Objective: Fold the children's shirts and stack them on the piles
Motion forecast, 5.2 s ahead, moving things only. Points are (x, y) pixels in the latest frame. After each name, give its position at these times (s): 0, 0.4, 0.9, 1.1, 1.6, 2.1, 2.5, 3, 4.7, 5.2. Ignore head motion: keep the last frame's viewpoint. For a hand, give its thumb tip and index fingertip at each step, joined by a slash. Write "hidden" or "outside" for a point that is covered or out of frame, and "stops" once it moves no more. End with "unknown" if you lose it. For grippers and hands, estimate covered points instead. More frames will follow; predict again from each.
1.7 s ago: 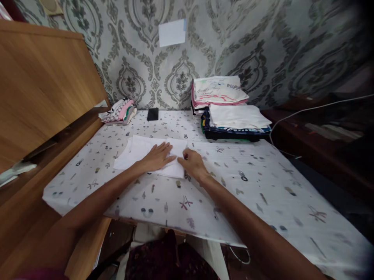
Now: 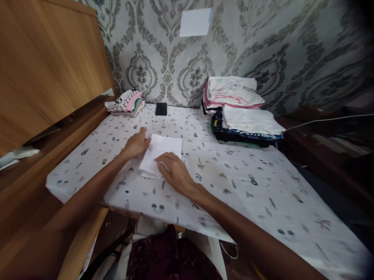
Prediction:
plain white shirt: (161, 154) (163, 161) (165, 157) (165, 161) (164, 158) (174, 154) (230, 145) (257, 114) (256, 117) (256, 117)
left hand: (152, 139)/(150, 133) (167, 152)/(166, 143) (170, 174)/(165, 154) (165, 154)/(165, 145) (167, 142)/(166, 138) (174, 136)/(171, 134) (206, 129)/(204, 124) (240, 114)/(237, 107) (137, 102)/(136, 101) (120, 97)/(121, 97)
right hand: (159, 162)/(153, 162) (168, 149)/(167, 141) (169, 147)/(167, 140) (167, 150)/(166, 144) (174, 166)/(178, 155) (192, 159)/(194, 163) (242, 155)/(239, 144) (275, 113)/(277, 108) (248, 119)/(243, 117) (232, 161)/(225, 153)

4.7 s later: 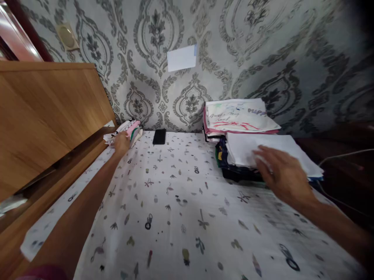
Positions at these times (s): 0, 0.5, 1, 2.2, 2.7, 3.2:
white T-shirt with black print: (121, 130) (121, 130) (141, 137) (172, 215) (176, 224) (183, 213)
left hand: (128, 137)/(129, 136) (113, 134)/(114, 133) (122, 119)/(118, 119) (127, 195)/(123, 188) (144, 229)/(143, 226) (105, 202)/(100, 200)
right hand: (255, 160)/(248, 154) (240, 225)/(229, 211) (219, 220)/(209, 209) (225, 258)/(230, 251) (205, 254)/(214, 263) (279, 246)/(286, 251)

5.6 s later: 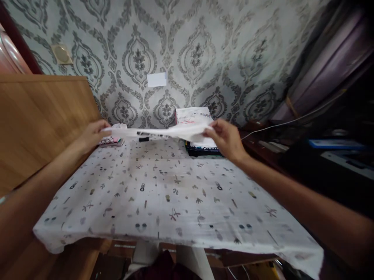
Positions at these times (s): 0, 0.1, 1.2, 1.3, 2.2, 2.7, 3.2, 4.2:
white T-shirt with black print: (159, 133) (157, 150) (161, 187) (162, 186) (163, 186) (162, 186) (162, 185) (158, 187)
left hand: (113, 133)/(110, 132) (115, 157)/(112, 158) (147, 210)/(150, 207) (165, 220)/(170, 213) (182, 148)/(183, 149) (173, 139)/(174, 139) (159, 145)/(159, 142) (154, 174)/(150, 163)
right hand: (202, 138)/(206, 140) (202, 157)/(204, 159) (214, 257)/(202, 261) (209, 246)/(199, 251) (189, 174)/(187, 175) (180, 163)/(183, 157) (178, 160)/(176, 157) (160, 173)/(160, 165)

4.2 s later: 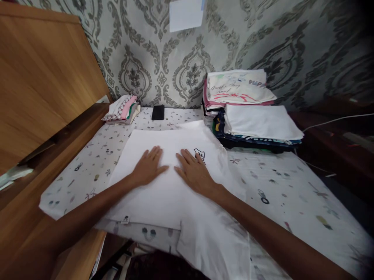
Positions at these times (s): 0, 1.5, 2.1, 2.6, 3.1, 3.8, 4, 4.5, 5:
white T-shirt with black print: (171, 183) (165, 181) (169, 192) (169, 191) (163, 182) (164, 180) (165, 182) (166, 183) (169, 182)
left hand: (167, 166)/(163, 150) (139, 132)/(142, 132) (129, 147)/(132, 145) (128, 139)/(123, 138) unknown

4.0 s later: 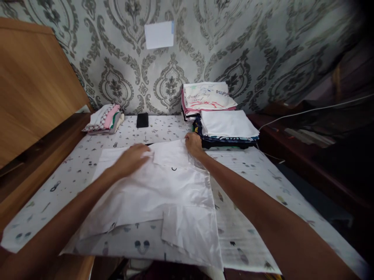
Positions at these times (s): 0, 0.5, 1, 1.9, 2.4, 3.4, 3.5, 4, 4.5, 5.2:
white T-shirt with black print: (154, 188) (156, 189) (158, 188) (154, 186) (153, 194) (151, 199) (151, 198) (149, 171) (147, 171) (151, 170)
left hand: (146, 156)/(149, 153) (174, 165)/(178, 167) (154, 155)/(149, 146) (114, 168)/(117, 162) unknown
right hand: (189, 139)/(184, 139) (190, 139)/(184, 138) (172, 148)/(175, 141) (175, 150)/(174, 144) (222, 278)/(203, 246) (225, 257)/(210, 246) (221, 238)/(209, 231) (186, 148)/(187, 151) (202, 175)/(197, 167) (213, 167)/(204, 169)

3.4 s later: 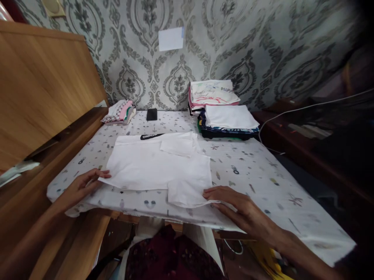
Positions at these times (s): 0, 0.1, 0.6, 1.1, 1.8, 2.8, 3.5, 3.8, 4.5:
white T-shirt with black print: (160, 166) (160, 164) (158, 151) (156, 152) (160, 150) (158, 151) (159, 150) (160, 150) (156, 150)
left hand: (102, 180)/(104, 179) (105, 175)/(104, 174) (114, 155)/(112, 157) unknown
right hand: (215, 202)/(204, 199) (213, 189)/(205, 188) (191, 135)/(192, 138) (203, 156)/(200, 151) (213, 148)/(205, 152) (200, 146)/(198, 145) (189, 143)/(190, 143) (190, 139)/(190, 141) (176, 147)/(172, 142)

